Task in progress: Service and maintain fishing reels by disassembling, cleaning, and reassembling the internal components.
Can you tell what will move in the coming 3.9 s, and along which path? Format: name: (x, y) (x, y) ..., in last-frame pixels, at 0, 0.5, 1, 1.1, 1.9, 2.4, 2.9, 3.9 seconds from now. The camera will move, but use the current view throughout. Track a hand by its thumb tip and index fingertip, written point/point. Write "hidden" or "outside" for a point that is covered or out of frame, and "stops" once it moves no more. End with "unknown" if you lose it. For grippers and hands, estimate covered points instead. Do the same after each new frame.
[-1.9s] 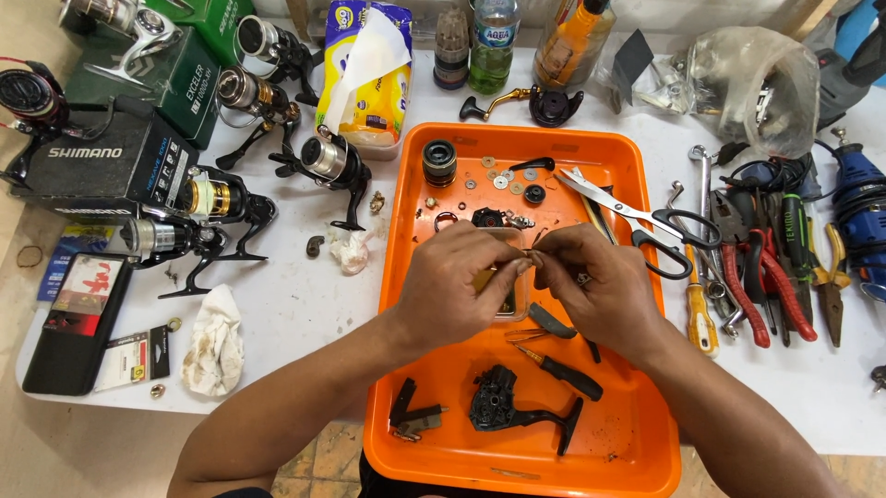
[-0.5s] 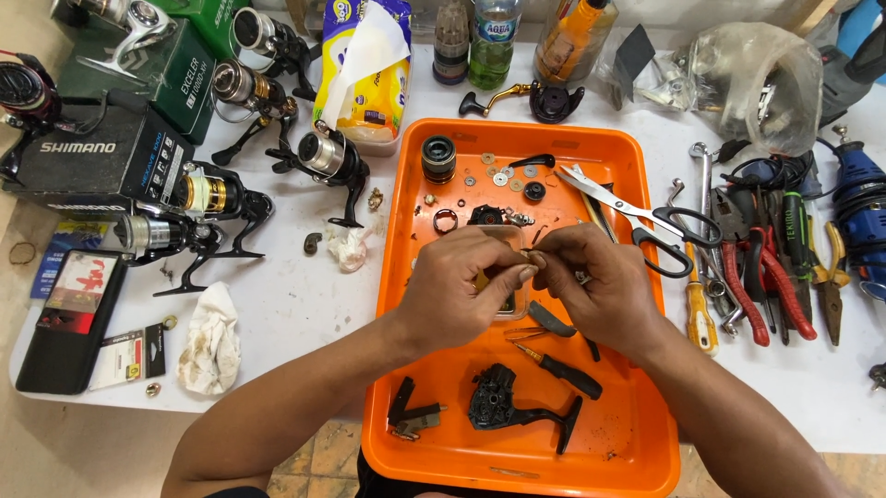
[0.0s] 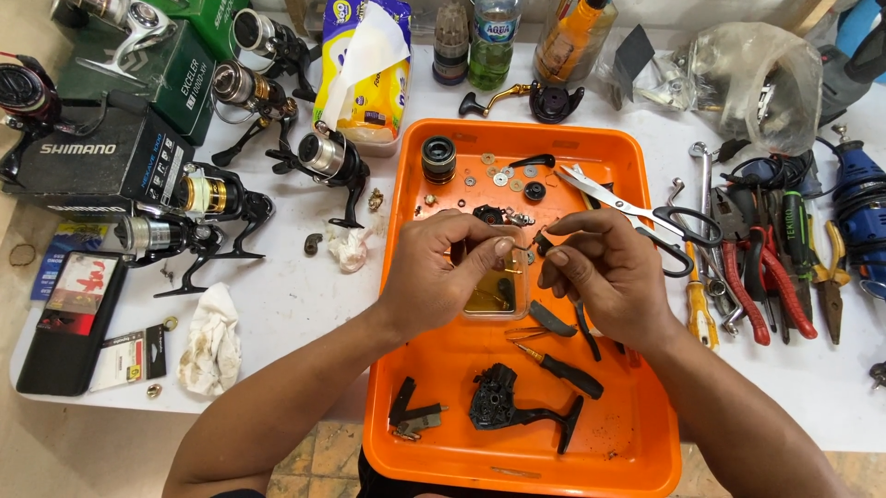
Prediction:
thin wooden toothpick: (508, 270) (526, 260) (526, 258) (521, 255) (538, 254) (536, 248) hidden hidden
small metal ball bearing: (544, 245) (532, 260) (531, 260) (529, 257) (545, 244) (542, 248) (528, 247) (517, 254)
left hand: (512, 241)/(510, 250) (522, 252)/(520, 259) (520, 256)/(517, 263) (514, 252)/(517, 258) (529, 263)/(537, 251) (530, 263)/(534, 252) (529, 259)/(533, 247) (512, 248)/(520, 252)
right hand: (557, 250)/(553, 230) (539, 259)/(533, 246) (540, 260)/(532, 248) (545, 254)/(537, 246) (557, 243)/(557, 239) (556, 257)/(548, 242) (553, 259)/(533, 246) (564, 259)/(528, 252)

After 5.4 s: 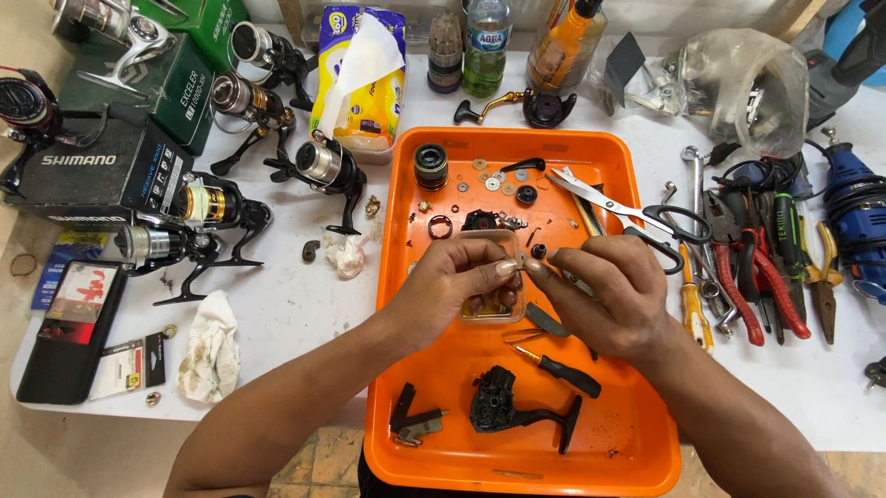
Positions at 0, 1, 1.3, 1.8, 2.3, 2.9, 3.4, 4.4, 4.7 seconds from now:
thin wooden toothpick: hidden hidden hidden hidden hidden hidden hidden (509, 261) (528, 271)
left hand: (513, 266)/(519, 278) (519, 271)/(523, 285) (523, 275)/(521, 288) (523, 268)/(516, 281) (520, 269)/(513, 277) (522, 270)/(515, 283) (519, 268)/(515, 278) (510, 262)/(511, 258) (511, 269)/(511, 272)
right hand: (550, 263)/(532, 269) (536, 266)/(527, 270) (536, 264)/(527, 268) (537, 263)/(521, 261) (532, 267)/(519, 261) (539, 265)/(517, 261) (536, 259)/(527, 263) (550, 252)/(550, 246) (542, 272)/(531, 265)

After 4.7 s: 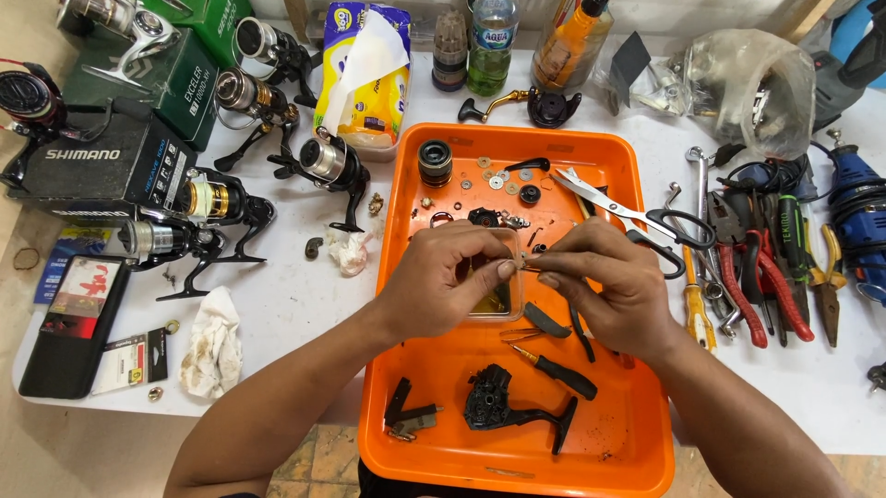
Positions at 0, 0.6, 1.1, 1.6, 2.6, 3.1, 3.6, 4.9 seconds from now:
thin wooden toothpick: (530, 268) (517, 269) (516, 273) (514, 270) (522, 263) (486, 216) (467, 210) (486, 244)
left hand: (513, 266)/(513, 270) (508, 263)/(507, 268) (508, 258)/(518, 269) (510, 262)/(519, 273) (511, 255)/(514, 262) (470, 208)/(474, 218) (455, 206)/(461, 215) (461, 221)/(465, 224)
right hand: (544, 270)/(534, 262) (531, 279)/(521, 271) (532, 283)/(530, 275) (531, 283)/(523, 275) (536, 273)/(524, 254) (520, 288)/(516, 278) (488, 310)/(499, 321) (494, 300)/(495, 303)

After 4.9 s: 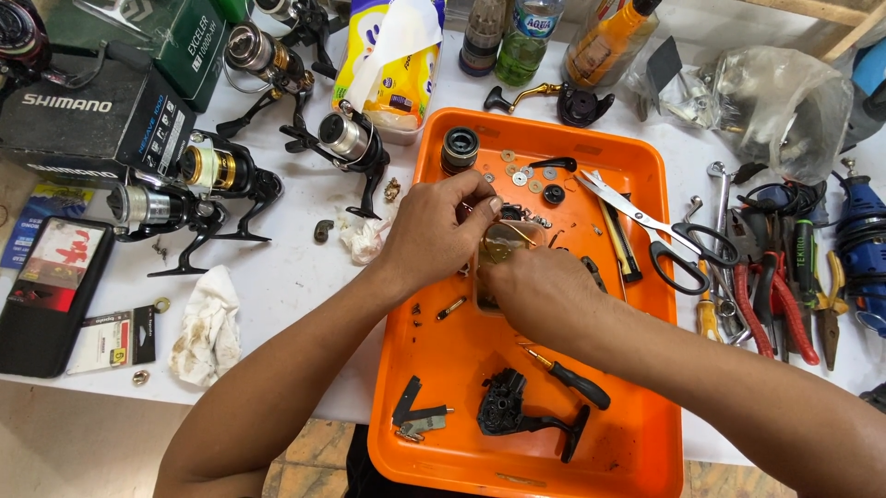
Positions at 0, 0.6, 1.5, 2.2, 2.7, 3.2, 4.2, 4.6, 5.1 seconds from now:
thin wooden toothpick: (518, 232) (516, 241) (512, 205) (523, 260) (549, 263) (548, 274) (561, 296) stops
small metal ball bearing: hidden hidden hidden (567, 247) (553, 264) (543, 277) (564, 306) (567, 310) (560, 302)
small clear plastic tub of solvent: (507, 260) (509, 273) (507, 294) stops
left hand: (495, 205)/(497, 209) (495, 207)/(497, 214) (496, 200)/(500, 210) (524, 231)/(521, 234) (542, 255)/(541, 258) (546, 268)/(536, 274) (552, 276)/(561, 280) (554, 287)/(563, 288) (553, 283)/(563, 289)
right hand: (514, 290)/(514, 293) (494, 311)/(513, 322) (516, 337)/(506, 336) (572, 254)/(569, 244) (556, 267)/(551, 260) (553, 279)/(551, 274) (559, 312)/(556, 315) (563, 315)/(557, 322) (567, 309)/(561, 310)

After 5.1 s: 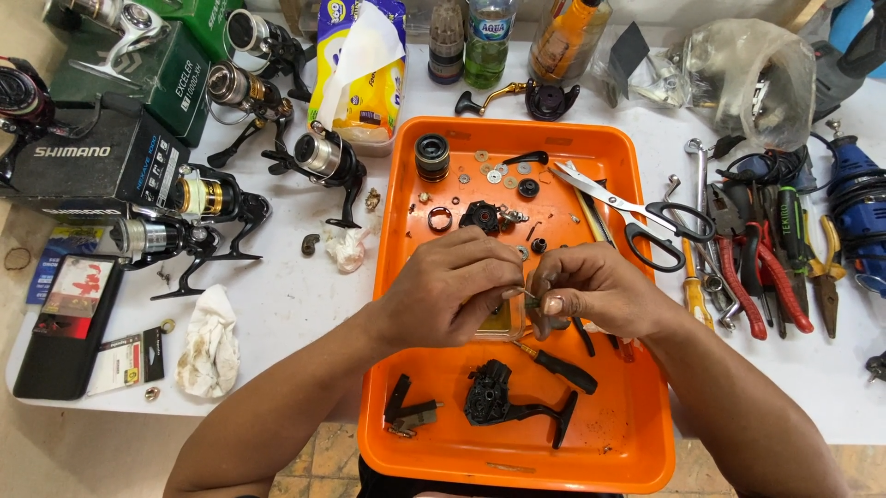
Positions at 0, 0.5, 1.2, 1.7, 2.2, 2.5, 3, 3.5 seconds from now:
thin wooden toothpick: (527, 292) (523, 294) (514, 282) stops
small metal ball bearing: (534, 300) (524, 299) (522, 282) stops
left hand: (515, 283)/(527, 287) (513, 288)/(527, 290) (496, 270)/(519, 273) (504, 276)/(514, 279) (510, 273)/(519, 270) (514, 286)/(506, 280) (518, 281)/(516, 285) (517, 279)/(513, 288)
right hand: (540, 306)/(536, 308) (535, 301)/(529, 308) (531, 287)/(526, 292) (529, 283)/(529, 285) (535, 278)/(527, 284) (538, 275)/(527, 268) (538, 274)/(534, 276) (536, 276)/(535, 286)

